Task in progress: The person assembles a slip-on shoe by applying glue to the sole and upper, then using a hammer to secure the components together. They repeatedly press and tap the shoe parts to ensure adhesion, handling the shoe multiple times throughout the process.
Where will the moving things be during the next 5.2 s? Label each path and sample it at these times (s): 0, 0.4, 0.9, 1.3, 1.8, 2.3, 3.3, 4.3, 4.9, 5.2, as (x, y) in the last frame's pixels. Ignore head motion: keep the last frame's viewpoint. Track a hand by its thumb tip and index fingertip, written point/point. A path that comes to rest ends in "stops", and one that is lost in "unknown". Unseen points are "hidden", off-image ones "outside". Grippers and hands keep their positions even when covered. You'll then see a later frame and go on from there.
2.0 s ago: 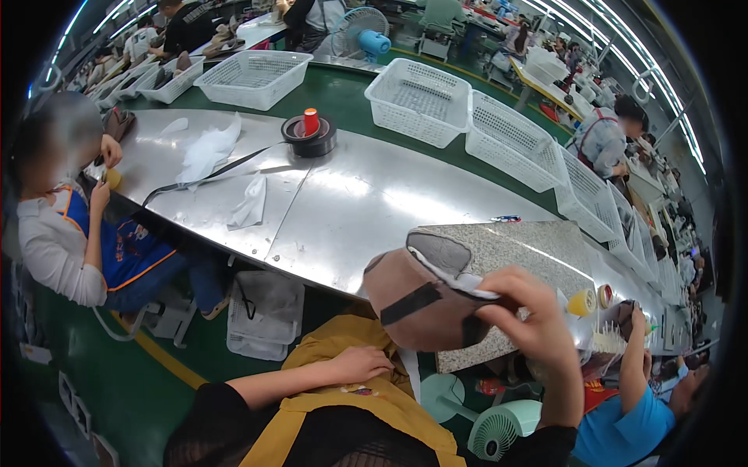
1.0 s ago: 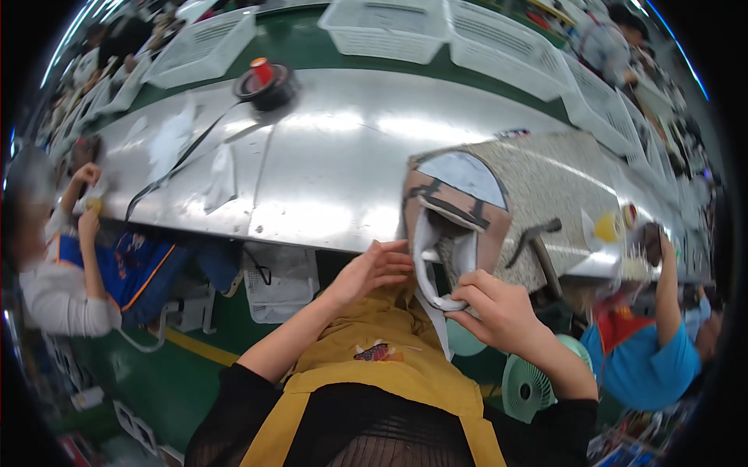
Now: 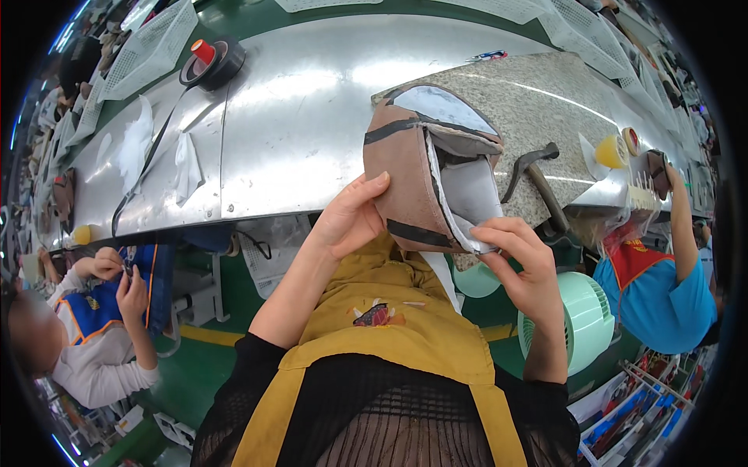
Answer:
brown shoe upper: (430, 173) (445, 184) (452, 190) (456, 191) (467, 187) (451, 145) (443, 160) (443, 160) (442, 151) (442, 148)
yellow glue bottle: (611, 152) (611, 152) (611, 152) (611, 152) (611, 152) (614, 153) (573, 110) (596, 235) (571, 221) (546, 184)
small white sheet: (591, 159) (591, 159) (591, 159) (591, 159) (591, 159) (591, 159) (558, 130) (562, 117) stops
left hand: (380, 172)/(403, 163) (423, 191)/(439, 184) (438, 204)/(451, 198) (447, 208)/(461, 200) (468, 215)/(476, 202) (464, 183)/(458, 155) (530, 117)/(534, 118) (405, 227)/(411, 210) (473, 187)/(469, 166) (479, 190)/(475, 167)
right hand: (485, 256)/(479, 233) (514, 256)/(506, 232) (491, 230)/(489, 231) (487, 233)/(496, 230) (503, 239)/(509, 230) (615, 145)/(631, 132) (567, 106)/(581, 89) (628, 244)/(593, 191) (556, 240)/(609, 186) (529, 202)/(569, 142)

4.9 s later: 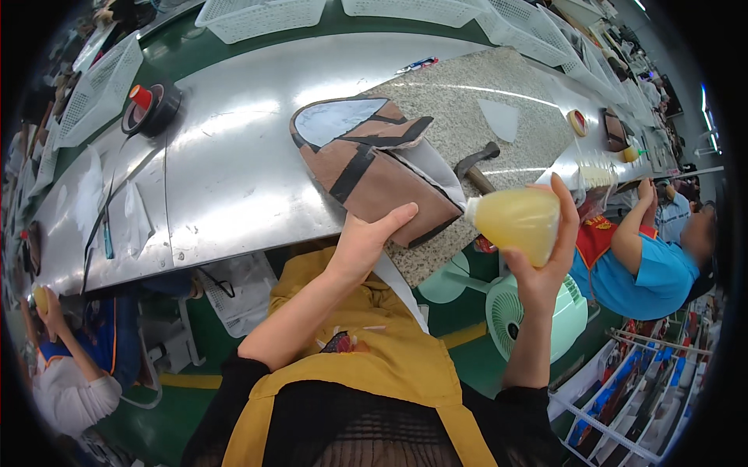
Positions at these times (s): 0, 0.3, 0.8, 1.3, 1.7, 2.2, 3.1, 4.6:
brown shoe upper: (376, 172) (375, 169) (370, 168) (365, 160) (364, 162) (362, 157) (362, 160) (374, 153)
yellow glue bottle: (518, 222) (483, 182) (480, 177) (486, 167) (465, 149) (486, 169) (523, 107) (522, 122)
left hand: (411, 204)/(406, 182) (417, 206)/(412, 182) (408, 199)/(403, 180) (399, 189)/(396, 171) (394, 192)/(392, 173) (380, 181)/(380, 161) (375, 199)/(378, 185) (390, 194)/(393, 179)
right hand: (503, 245)/(555, 178) (470, 210)/(505, 142) (469, 210)/(501, 137) (475, 205)/(505, 128) (458, 177)/(486, 112) (489, 199)/(504, 132) (503, 117)/(522, 89) (524, 120)/(523, 116)

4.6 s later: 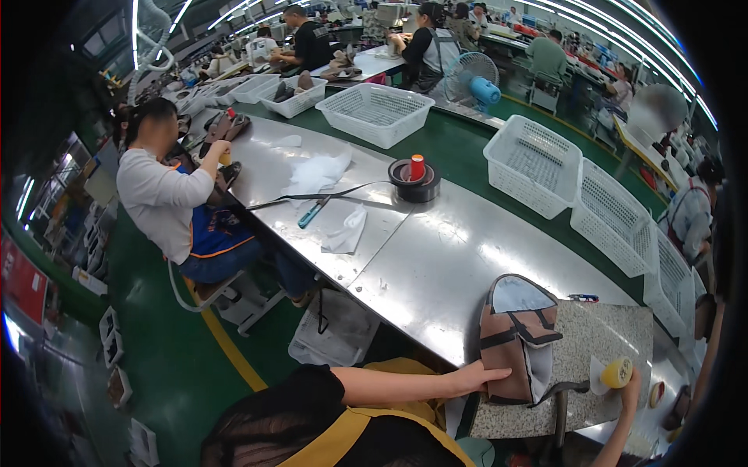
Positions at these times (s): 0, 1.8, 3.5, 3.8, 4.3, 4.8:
brown shoe upper: (519, 339) (508, 338) (519, 343) (523, 336) (513, 346) (433, 439)
yellow glue bottle: (616, 374) (641, 363) stops
left hand: (509, 370)/(515, 363) (491, 369)/(495, 357) (473, 362)/(492, 359) (507, 360)/(537, 366) (511, 354)/(527, 354) (456, 430)/(474, 419)
right hand: (620, 374)/(622, 371) (650, 382)/(651, 380) (539, 462)/(554, 445) outside (514, 390)/(534, 379) (478, 459)/(487, 447)

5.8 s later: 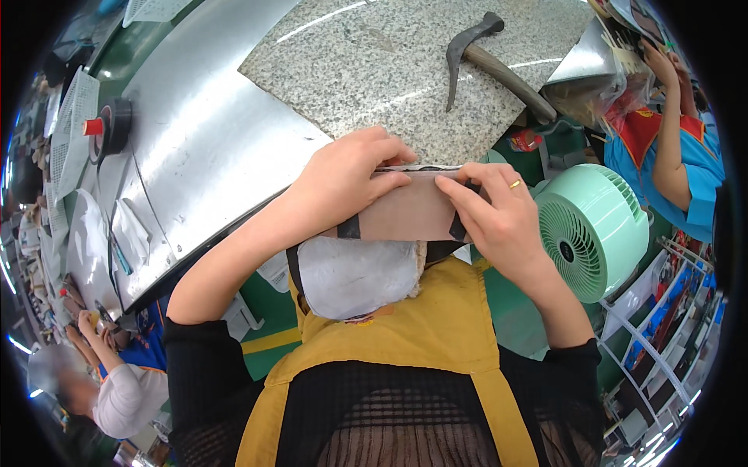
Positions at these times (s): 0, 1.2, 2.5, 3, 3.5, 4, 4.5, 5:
brown shoe upper: (386, 224) (379, 211) (389, 215) (388, 215) stops
cobbler's hammer: (486, 63) (486, 63) (514, 100) (495, 181) (491, 182) (478, 203) (498, 175) (477, 195)
left hand: (402, 177)/(406, 157) (413, 241)/(425, 201) (411, 231)/(423, 200) (414, 228)/(424, 199) (414, 230)/(425, 202) (409, 233)/(422, 202) (409, 231)/(424, 199) (424, 243)/(439, 210)
right hand: (468, 207)/(452, 181) (456, 182)/(444, 165) (516, 129)/(507, 132) (491, 219)/(473, 165) (488, 218)/(475, 159) (474, 216)/(464, 174) (477, 211)/(464, 164) (469, 223)/(457, 175)

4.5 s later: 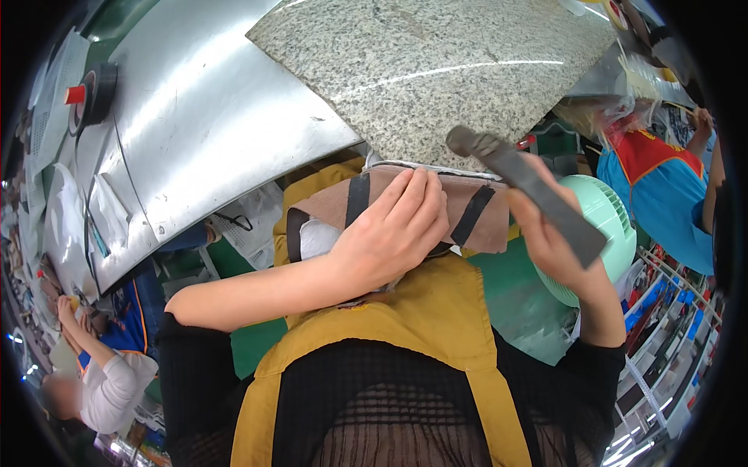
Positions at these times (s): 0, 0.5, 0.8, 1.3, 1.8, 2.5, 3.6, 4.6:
brown shoe upper: (395, 212) (395, 214) (394, 213) (395, 214) (394, 213) (397, 217) (406, 276) (439, 16)
cobbler's hammer: (524, 187) (498, 202) (524, 186) (510, 204) (515, 176) (511, 209) (531, 82) (531, 82)
left hand: (417, 226)/(436, 196) (431, 240)/(450, 208) (430, 239)/(451, 209) (428, 240)/(452, 208) (426, 238)/(450, 206) (428, 238)/(453, 210) (391, 311)/(427, 291) (341, 44)/(373, 31)
right hand: (494, 217)/(488, 169) (483, 227)/(477, 178) (502, 217)/(494, 172) (510, 212)/(496, 193) (510, 210)/(495, 193) (510, 217)/(498, 199) (436, 257)/(436, 243) (494, 109)/(516, 61)

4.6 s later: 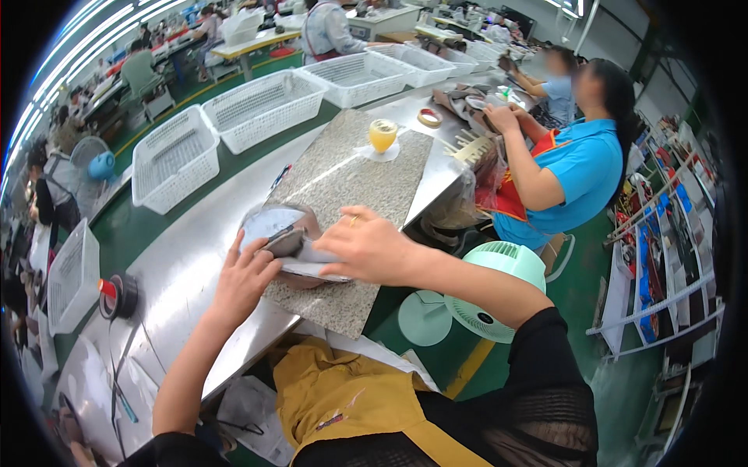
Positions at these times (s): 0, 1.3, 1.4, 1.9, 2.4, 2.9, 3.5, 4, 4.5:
brown shoe upper: (292, 243) (279, 275) (274, 291) (267, 304) (276, 312) (276, 329) (281, 318) (279, 298) (288, 284)
left hand: (266, 269)/(275, 259) (216, 304)/(226, 294) (207, 306)/(224, 294) (205, 307)/(220, 298) (215, 314)/(225, 303) (218, 328)/(230, 314) (221, 318)/(239, 303) (216, 287)/(236, 278) (226, 249)/(251, 245)
right hand: (323, 269)/(322, 244) (283, 238)/(273, 231) (278, 256)/(266, 248) (267, 263)/(262, 270) (275, 281)/(264, 282) (257, 286)/(256, 298) (262, 267)/(255, 281) (268, 233)/(263, 248) (296, 215)/(286, 222)

